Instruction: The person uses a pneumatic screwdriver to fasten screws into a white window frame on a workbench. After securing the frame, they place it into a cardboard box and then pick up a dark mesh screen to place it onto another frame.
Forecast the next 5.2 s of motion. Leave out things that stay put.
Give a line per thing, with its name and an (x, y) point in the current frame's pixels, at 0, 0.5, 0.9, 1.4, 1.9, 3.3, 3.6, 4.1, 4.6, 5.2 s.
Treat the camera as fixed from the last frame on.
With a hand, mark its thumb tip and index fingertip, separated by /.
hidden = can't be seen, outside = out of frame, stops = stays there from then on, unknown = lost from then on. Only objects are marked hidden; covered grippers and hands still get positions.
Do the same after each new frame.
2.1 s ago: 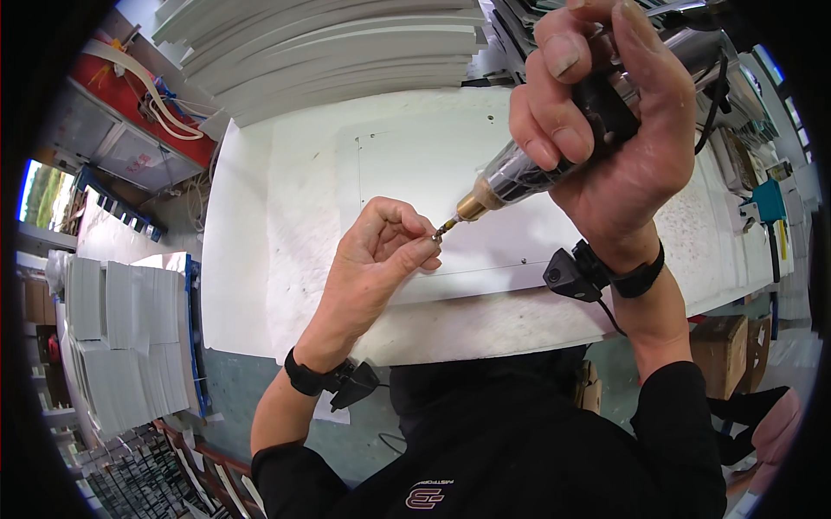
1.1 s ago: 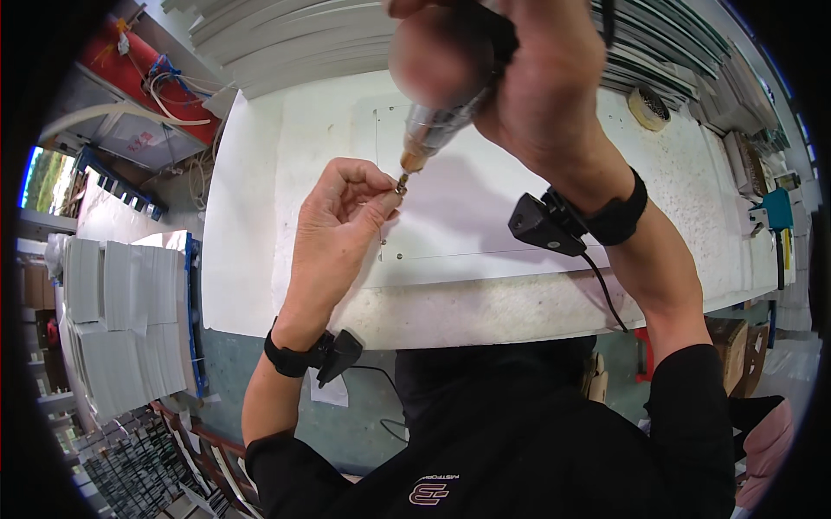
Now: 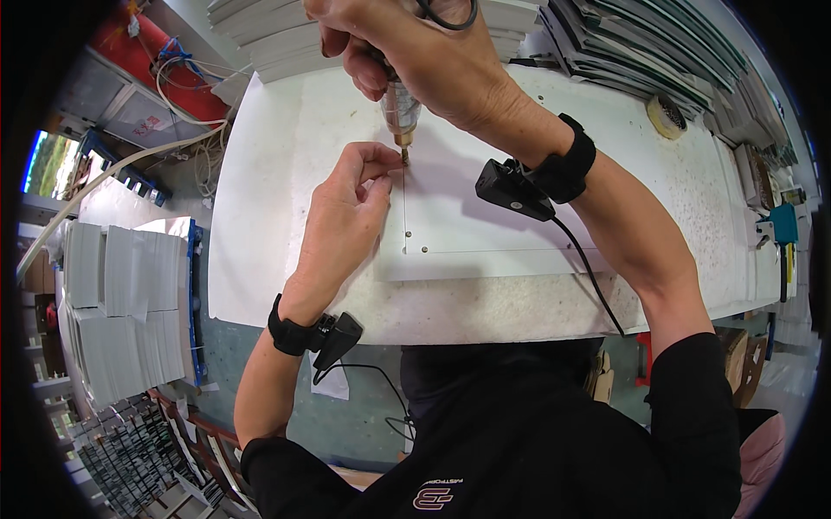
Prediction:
pneumatic screwdriver: (397, 78) (402, 87) (386, 68) (731, 129) (730, 164) (687, 127) (680, 124) (520, 18) (408, 27) (393, 35)
small metal screw: hidden hidden hidden hidden hidden (527, 193) (523, 190) (434, 121) (403, 108) (403, 111)
left hand: (383, 179)/(390, 158) (383, 196)/(387, 175) (393, 212)/(401, 194) (565, 175)/(567, 163) (566, 172)/(569, 167) (516, 192)/(506, 178) (514, 190)/(504, 175) (426, 125)/(426, 126) (384, 118)/(396, 114) (369, 120)/(381, 99)
right hand: outside/(321, 11) (310, 34)/(339, 66) (301, 48)/(327, 70) unknown

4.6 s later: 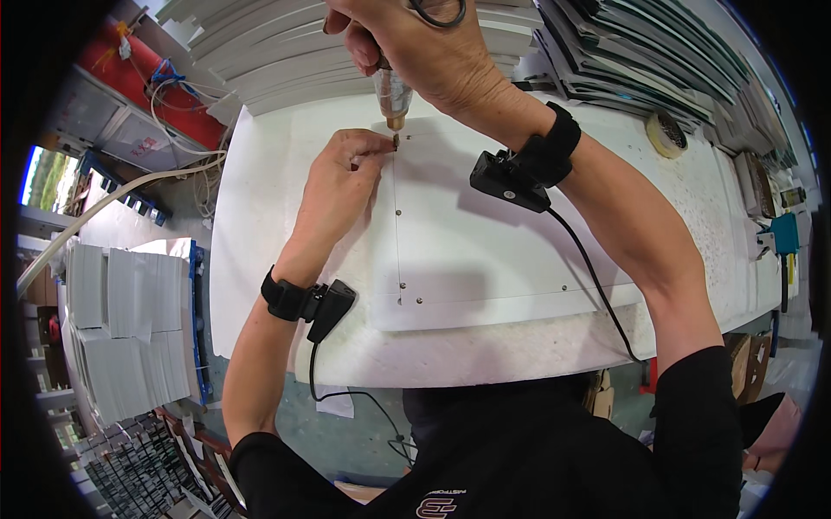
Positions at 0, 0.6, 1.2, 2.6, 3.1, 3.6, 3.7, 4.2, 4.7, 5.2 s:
pneumatic screwdriver: (393, 71) (379, 80) (607, 85) (760, 245) (744, 240) (742, 180) (719, 145) (608, 77) (588, 70) (726, 146)
small metal screw: hidden hidden hidden (611, 245) (612, 252) (599, 199) (584, 169) (537, 128) stops
left hand: (377, 155)/(389, 148) (362, 158)/(373, 132) (402, 165)/(406, 148) (599, 242)/(592, 229) (603, 251)/(594, 231) (579, 198)/(577, 184) (564, 171)/(564, 157) (512, 134)/(518, 120) (501, 133)/(507, 109) (563, 195)/(567, 171)
right hand: outside/(336, 3) (294, 21)/(320, 55) outside (811, 221)/(793, 211) (797, 205)/(782, 195) unknown

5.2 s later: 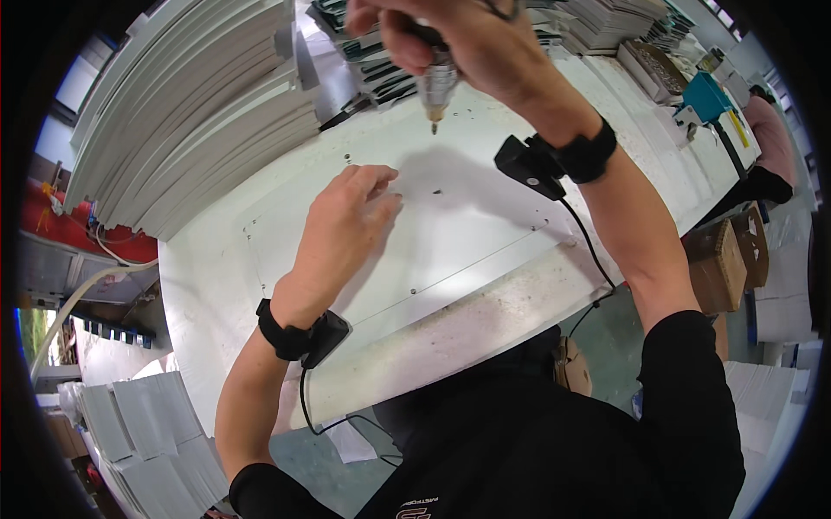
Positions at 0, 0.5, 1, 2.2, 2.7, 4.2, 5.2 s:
pneumatic screwdriver: (438, 62) (643, 130) (643, 143) (654, 129) (647, 130) (640, 79) (677, 106)
small metal screw: (438, 192) (465, 203) (494, 216) (533, 207) stops
left hand: (393, 203)/(390, 178) (434, 195)/(430, 188) (479, 216)/(474, 209) (519, 213)/(518, 200) (514, 212)/(522, 198) (506, 78)/(501, 77) (491, 154)/(485, 142)
right hand: outside/(360, 0) (659, 63)/(630, 90) (696, 53)/(666, 77) (629, 71)/(610, 96) (615, 76)/(607, 107) (611, 53)/(603, 65) (690, 69)/(660, 74)

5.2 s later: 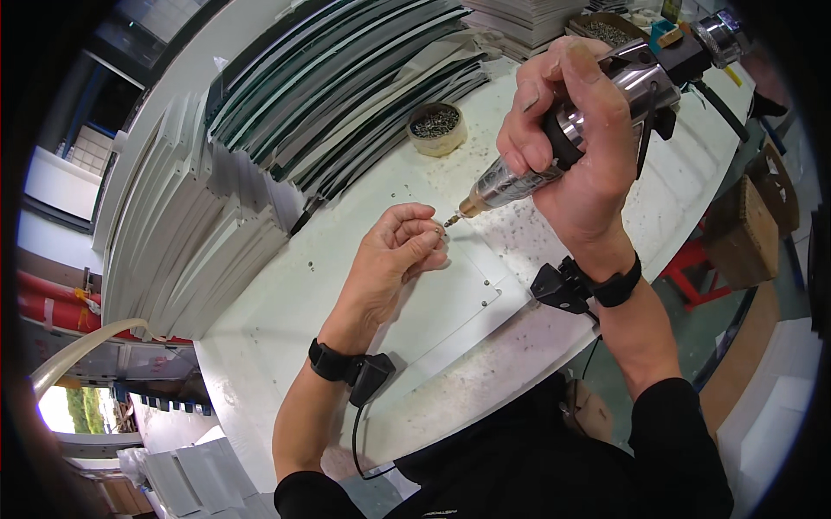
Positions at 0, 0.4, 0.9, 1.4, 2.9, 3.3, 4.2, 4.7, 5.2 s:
pneumatic screwdriver: (591, 123) (577, 126) (551, 131) (421, 124) (513, 66) (527, 58) (556, 107) (546, 113) (486, 100)
left hand: (432, 231)/(430, 215) (437, 231)/(436, 215) (436, 235)/(434, 217) (434, 239)/(437, 220) (448, 118)/(442, 90) (442, 116)/(436, 111) (425, 231)/(430, 231) (428, 234)/(432, 232) (416, 223)/(418, 224)
right hand: (589, 52)/(554, 82) (578, 53)/(546, 91) (545, 54)/(521, 85) (346, 125)/(387, 156) (443, 88)/(446, 92) (448, 75)/(455, 93) (546, 40)/(522, 78) (539, 46)/(515, 82) (459, 29)/(449, 67)

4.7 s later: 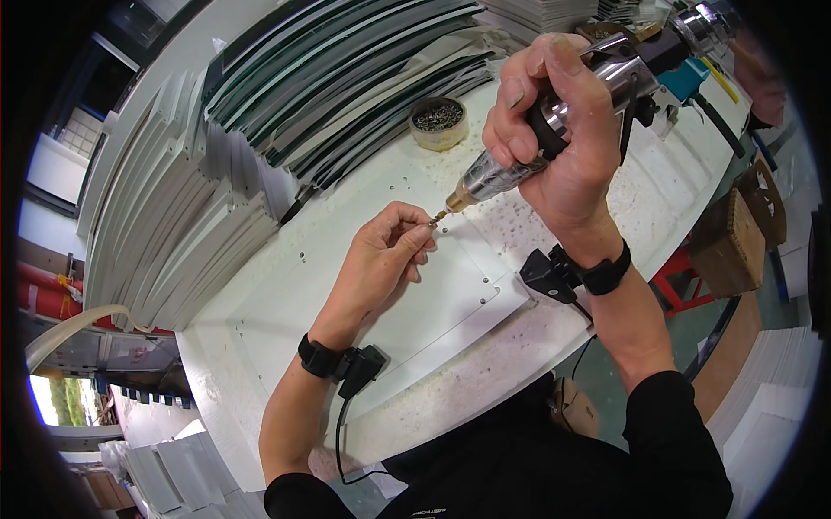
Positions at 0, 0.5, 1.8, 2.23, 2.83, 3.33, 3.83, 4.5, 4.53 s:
pneumatic screwdriver: (571, 114) (516, 95) (332, 107) (163, 257) (220, 396) (221, 392) (221, 392) hidden hidden
white frame with mirror pane: (370, 298) (370, 298) (370, 298) (370, 298) (370, 298) (370, 298) (388, 299) (602, 326) (612, 337)
small metal screw: (432, 223) (418, 211) (402, 192) (402, 192) hidden hidden hidden hidden hidden
left hand: (426, 227)/(430, 226) (415, 215)/(416, 217) (383, 191)/(388, 182) (364, 367)/(353, 330) (352, 435)/(331, 408) (305, 428)/(270, 403) (333, 423)/(297, 395) (477, 435)/(489, 394) (501, 448)/(507, 400)
right hand: (572, 49)/(541, 81) (497, 22)/(478, 59) (296, 122)/(332, 137) (198, 273)/(204, 244) (239, 411)/(233, 412) (316, 281)/(304, 252) (488, 262)/(509, 234) (669, 362)/(657, 351) (672, 370)/(659, 358)

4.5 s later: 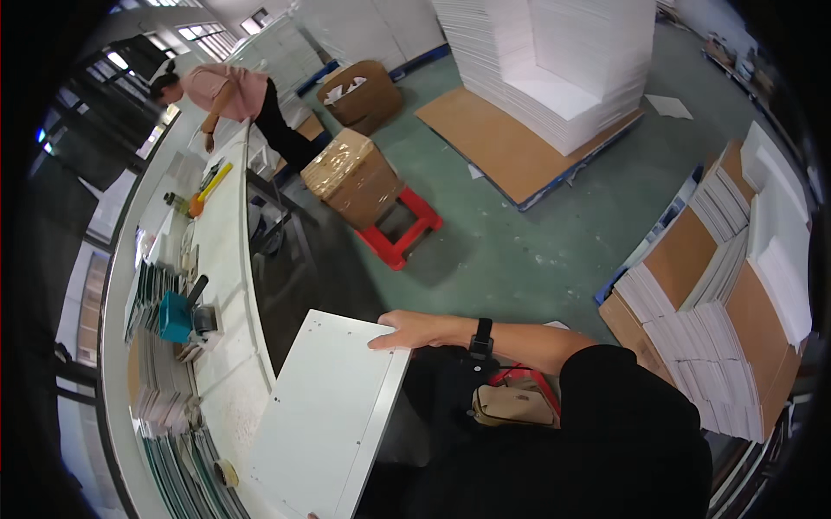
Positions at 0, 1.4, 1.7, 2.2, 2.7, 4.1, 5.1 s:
white frame with mirror pane: (331, 415) (471, 266) (539, 215) (574, 129) (558, 99) (556, 99) hidden
left hand: outside (392, 244)/(388, 253) (443, 180)/(446, 188) (534, 123)/(535, 129) (529, 100)/(528, 106) (538, 97)/(537, 103) (760, 149)/(761, 139)
right hand: (369, 346)/(379, 343) (546, 290)/(546, 302) (609, 267)/(604, 277) (613, 151)/(620, 179) (586, 107)/(587, 119) (606, 141)/(611, 150) (765, 165)/(771, 184)

